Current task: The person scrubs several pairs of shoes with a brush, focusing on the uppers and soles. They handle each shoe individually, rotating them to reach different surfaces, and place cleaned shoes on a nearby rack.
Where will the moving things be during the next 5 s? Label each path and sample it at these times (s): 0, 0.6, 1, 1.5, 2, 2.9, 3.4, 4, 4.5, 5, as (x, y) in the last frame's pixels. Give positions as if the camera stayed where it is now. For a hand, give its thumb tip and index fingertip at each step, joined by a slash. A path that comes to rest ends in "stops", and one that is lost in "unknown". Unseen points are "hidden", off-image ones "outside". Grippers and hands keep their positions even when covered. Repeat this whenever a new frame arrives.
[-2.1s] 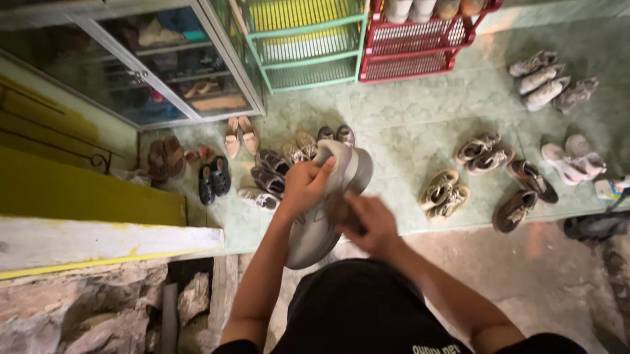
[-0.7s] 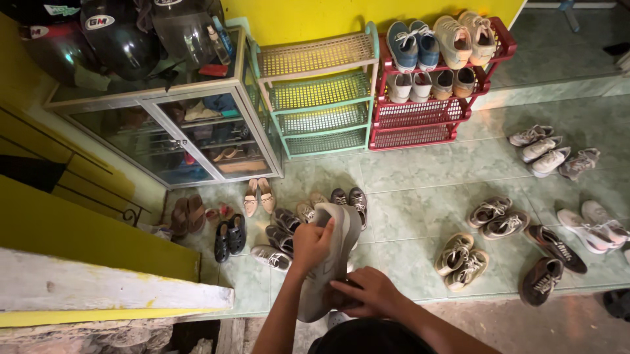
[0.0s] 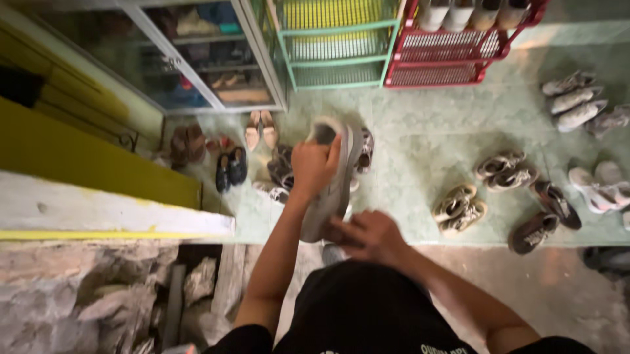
light grey sneaker: (331, 182) (328, 180) (326, 178) (357, 175) (378, 175) (413, 167) (380, 170) (342, 174) (332, 173) (324, 171)
wooden shoe brush: (342, 233) (329, 227) (338, 227) (393, 174) (403, 180) (454, 168) (424, 164) (368, 162) (367, 134) (354, 144)
left hand: (341, 139)/(330, 160) (335, 143)/(327, 164) (319, 140)/(317, 159) (338, 178)/(340, 186) (373, 180)/(382, 183) (405, 183)/(411, 178) (381, 182)/(387, 179) (343, 190)/(351, 183) (332, 190)/(339, 183) (318, 191)/(331, 175)
right hand: (344, 248)/(333, 220) (338, 244)/(325, 216) (344, 244)/(333, 214) (384, 183)/(400, 158) (397, 193)/(411, 159) (448, 182)/(455, 150) (417, 178)/(425, 143) (362, 176)/(362, 142) (361, 148)/(358, 118) (348, 156)/(346, 129)

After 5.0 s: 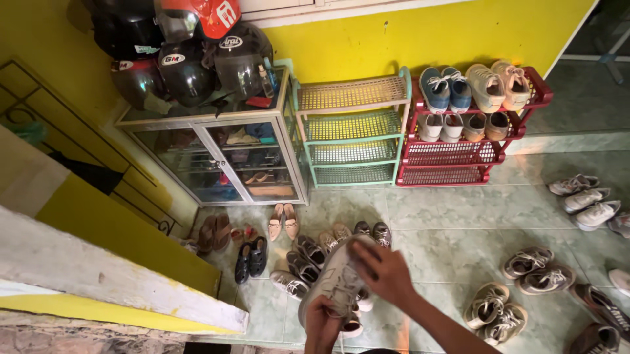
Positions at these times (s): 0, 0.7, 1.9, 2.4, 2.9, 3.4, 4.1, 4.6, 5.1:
light grey sneaker: (337, 282) (390, 279) (511, 311) (505, 321) (463, 317) (460, 305) (475, 307) (485, 307) (503, 316)
wooden shoe brush: (362, 259) (429, 257) (575, 293) (577, 293) (541, 301) (548, 314) (549, 316) (551, 350) (581, 323)
left hand: (330, 302)/(344, 287) (380, 300)/(389, 277) (506, 329)/(516, 316) (504, 338)/(509, 330) (493, 344)/(493, 349) (495, 337)/(491, 342) (519, 337)/(513, 317) (527, 344)/(532, 325) outside/(547, 328)
right hand: (357, 269)/(354, 244) (423, 270)/(427, 242) (560, 303)/(574, 273) (563, 303)/(571, 275) (535, 310)/(532, 278) (546, 331)/(543, 296) (564, 340)/(545, 315) outside/(556, 328) (596, 343)/(585, 315)

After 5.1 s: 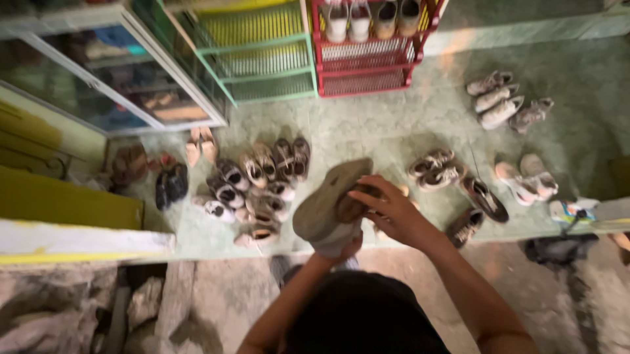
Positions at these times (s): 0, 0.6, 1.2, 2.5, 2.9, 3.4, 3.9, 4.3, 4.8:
light grey sneaker: (331, 206) (335, 207) (338, 211) (363, 206) (370, 203) (348, 199) (292, 202) (270, 195) (247, 199)
wooden shoe brush: (354, 203) (364, 215) (391, 190) (425, 196) (391, 215) (368, 214) (319, 217) (300, 208) (278, 212)
left hand: (362, 232)/(362, 210) (365, 233)/(362, 214) (360, 243)/(359, 234) (334, 228)/(347, 214) (340, 209)/(355, 201) (315, 210)/(325, 207) (243, 236)/(245, 230) (227, 234)/(226, 219) (209, 230)/(206, 230)
right hand: (367, 217)/(353, 195) (371, 224)/(358, 210) (397, 194)/(390, 172) (427, 201)/(442, 182) (406, 197)/(383, 189) (383, 191)/(362, 182) (336, 194)/(315, 185) (316, 183)/(291, 176) (293, 182)/(269, 178)

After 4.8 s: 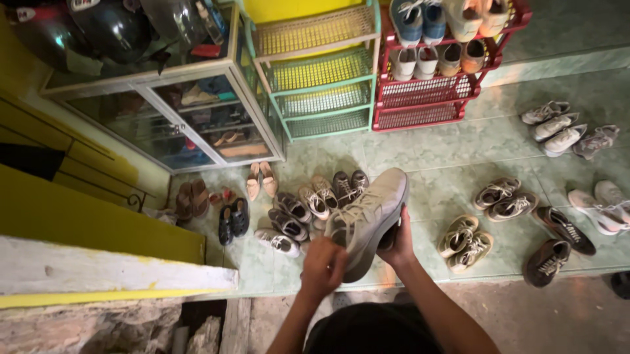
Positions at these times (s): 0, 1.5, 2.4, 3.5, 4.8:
light grey sneaker: (367, 222) (331, 230) (340, 233) (343, 235) (334, 247)
wooden shoe brush: (389, 236) (374, 253) (354, 272) (390, 223) (379, 243)
left hand: (343, 251)/(340, 252) (307, 249)/(315, 261) (295, 249)/(311, 265) (292, 239)/(315, 235) (328, 256)/(331, 256)
right hand: (406, 206)/(375, 203) (383, 248)/(368, 231) (353, 289)/(340, 263) (383, 236)/(388, 207) (374, 258)/(374, 224)

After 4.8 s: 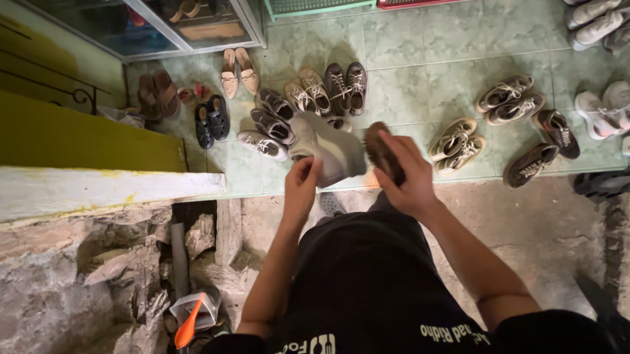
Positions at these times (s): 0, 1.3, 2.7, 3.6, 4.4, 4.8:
light grey sneaker: (325, 149) (391, 33) outside outside outside outside
wooden shoe brush: (384, 154) (388, 112) outside outside outside outside
left hand: (318, 160)/(320, 159) (386, 103)/(379, 106) outside outside outside outside
right hand: (375, 170)/(381, 132) (373, 111)/(386, 97) outside outside outside outside

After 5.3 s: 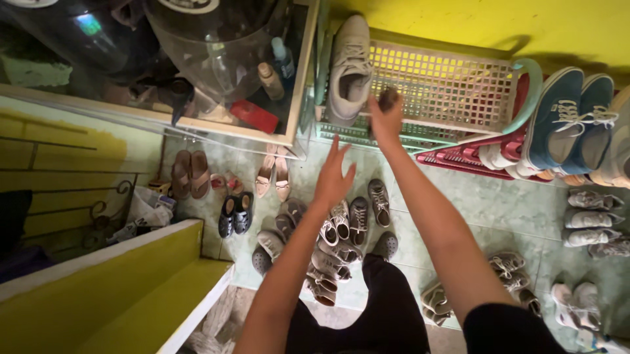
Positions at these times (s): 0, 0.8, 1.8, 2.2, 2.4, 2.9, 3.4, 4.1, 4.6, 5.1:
wooden shoe brush: (386, 102) (302, 262) (290, 254) (295, 256) (293, 260) (323, 260) (400, 271) (458, 292) (379, 324) outside
light grey sneaker: (271, 244) (271, 244) (284, 259) (281, 261) (279, 262) (307, 252) (354, 229) (361, 216) (327, 207) (323, 197)
left hand: (353, 167)/(347, 145) (271, 295)/(269, 289) (258, 256)/(263, 258) (259, 268)/(262, 267) (261, 274)/(266, 274) (286, 285)/(294, 291) (365, 283)/(376, 271) (387, 285)/(400, 272) (340, 321)/(345, 284) (286, 300)/(323, 277)
right hand: (370, 95)/(394, 90) (284, 268)/(299, 249) (281, 262)/(288, 249) (283, 266)/(292, 254) (280, 264)/(289, 258) (314, 255)/(318, 244) (390, 264)/(388, 245) (471, 294)/(468, 254) (394, 329)/(396, 277) outside

